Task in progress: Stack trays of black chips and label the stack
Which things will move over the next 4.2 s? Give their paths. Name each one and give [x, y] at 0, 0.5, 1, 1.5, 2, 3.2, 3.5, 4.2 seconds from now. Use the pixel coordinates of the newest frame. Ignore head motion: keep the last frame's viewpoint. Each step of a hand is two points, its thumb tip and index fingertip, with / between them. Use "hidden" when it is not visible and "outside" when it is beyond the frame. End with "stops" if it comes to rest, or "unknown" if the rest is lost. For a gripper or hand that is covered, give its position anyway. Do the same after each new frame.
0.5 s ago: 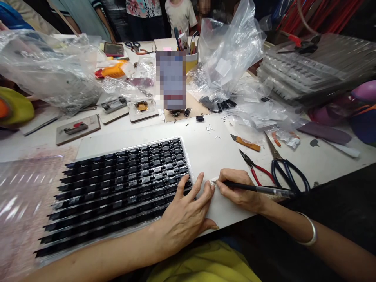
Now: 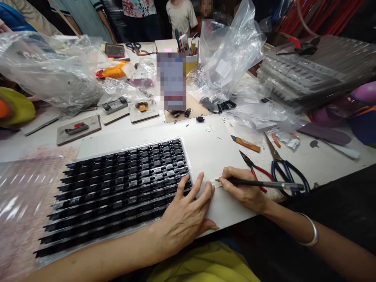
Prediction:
black pen: [260, 183] [257, 190] [257, 188] [259, 187] [264, 171] [258, 185] [263, 183] [261, 183]
right hand: [222, 179]/[228, 187] [222, 180]/[227, 190] [222, 181]/[228, 190] [223, 178]/[230, 188] [227, 169]/[228, 170] [225, 181]/[232, 189] [227, 177]/[234, 186] [227, 178]/[233, 186]

